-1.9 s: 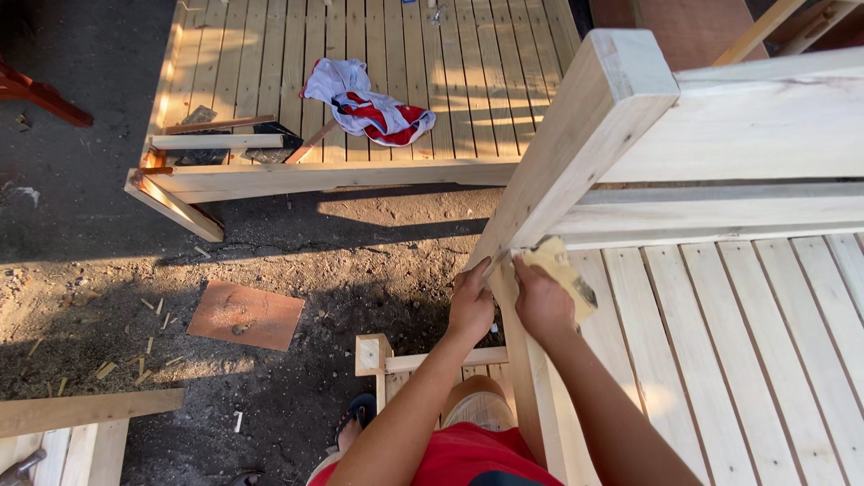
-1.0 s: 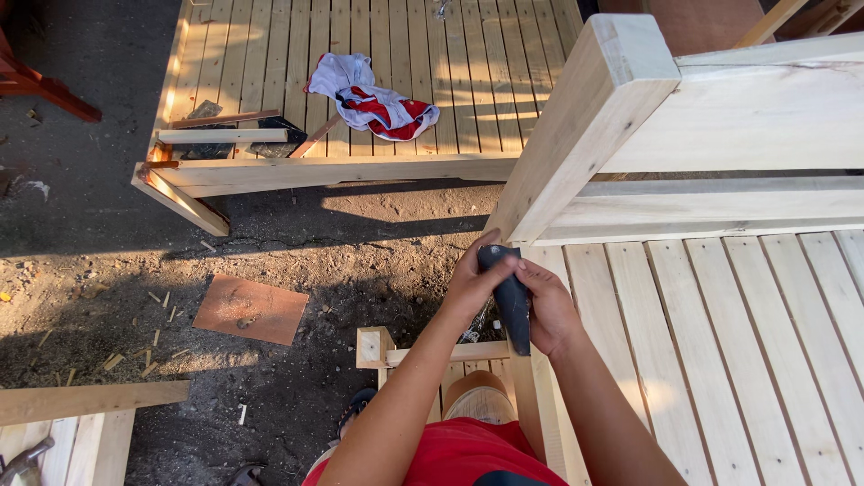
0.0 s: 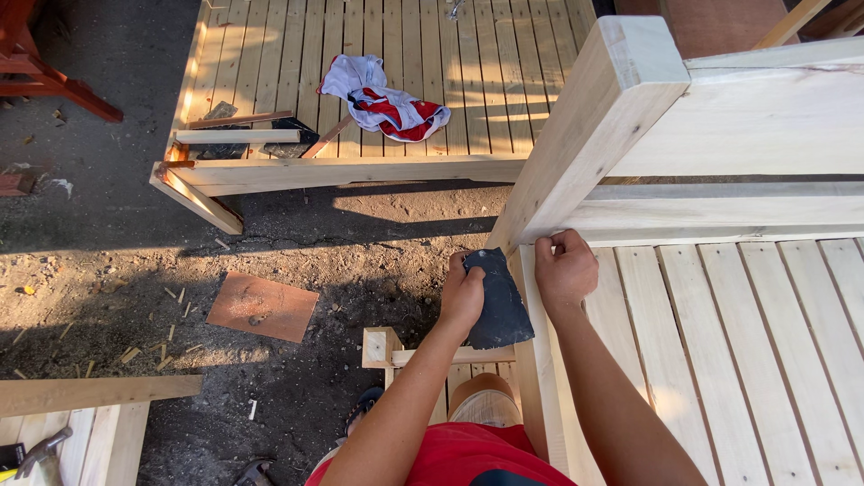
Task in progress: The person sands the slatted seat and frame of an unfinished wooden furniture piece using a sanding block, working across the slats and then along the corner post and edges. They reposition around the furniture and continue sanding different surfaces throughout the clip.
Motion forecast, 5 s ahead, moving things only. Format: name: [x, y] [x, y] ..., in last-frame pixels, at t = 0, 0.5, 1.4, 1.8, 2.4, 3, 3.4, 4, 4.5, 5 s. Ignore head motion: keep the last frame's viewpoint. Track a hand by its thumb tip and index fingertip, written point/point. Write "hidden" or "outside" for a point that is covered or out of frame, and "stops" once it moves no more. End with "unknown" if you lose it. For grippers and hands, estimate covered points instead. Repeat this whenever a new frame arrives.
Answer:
black sandpaper sheet with yellow backing: [497, 300] [481, 279] [510, 310] [519, 313] [514, 308] [523, 331] [518, 328] [518, 337] [513, 312] [514, 317]
left hand: [478, 271]/[470, 255] [498, 274]/[489, 258] [524, 309]/[511, 285] [545, 314]/[513, 277] [522, 312]/[511, 277] [515, 325]/[515, 285] [516, 328]/[513, 293] [513, 332]/[513, 295] [512, 322]/[509, 282] [511, 319]/[512, 282]
right hand: [546, 241]/[551, 247] [563, 267]/[568, 265] [553, 286]/[549, 283] [552, 286]/[551, 284] [554, 285]/[551, 283] stops

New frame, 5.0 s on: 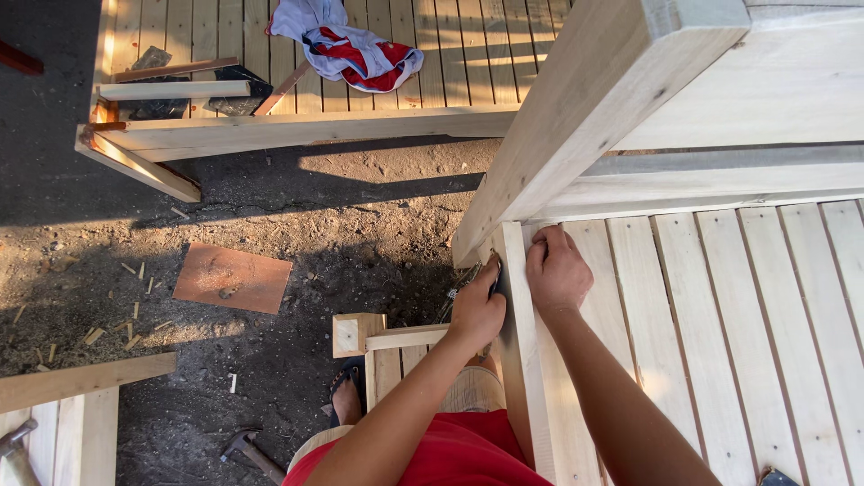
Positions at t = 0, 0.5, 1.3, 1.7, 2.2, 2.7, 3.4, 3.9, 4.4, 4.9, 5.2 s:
black sandpaper sheet with yellow backing: [495, 283] [494, 274] [496, 281] [497, 285] [501, 295] [441, 275] [463, 276] [470, 273] [473, 276] [473, 260] [471, 258]
left hand: [492, 286]/[493, 246] [492, 283]/[492, 243] [495, 288]/[494, 244] [495, 289]/[494, 245] [498, 306]/[502, 254] [502, 303]/[505, 247] [508, 298]/[511, 252] [506, 293]/[506, 238] [506, 299]/[509, 245] [503, 293]/[507, 240] [505, 290]/[508, 237]

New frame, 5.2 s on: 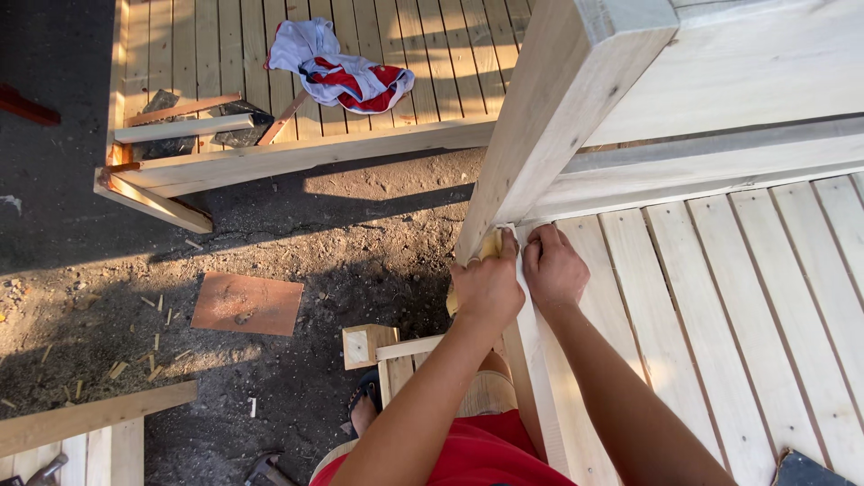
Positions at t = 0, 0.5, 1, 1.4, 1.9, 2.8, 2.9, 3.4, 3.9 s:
black sandpaper sheet with yellow backing: [471, 263] [466, 262] [478, 271] [468, 263] [468, 249] [469, 263] [470, 263] [471, 242] [467, 258]
left hand: [507, 293]/[506, 240] [504, 279]/[505, 235] [501, 273]/[511, 231] [495, 269]/[505, 233] [492, 265]/[501, 231] [491, 272]/[499, 232] [494, 272]/[503, 231] stops
right hand: [537, 241]/[535, 240] [535, 237]/[533, 236] [536, 240]/[532, 234] [525, 251]/[522, 235] [526, 248]/[525, 240] [523, 250]/[523, 236] [523, 252]/[522, 237] [526, 246]/[525, 237] [528, 242]/[527, 234]

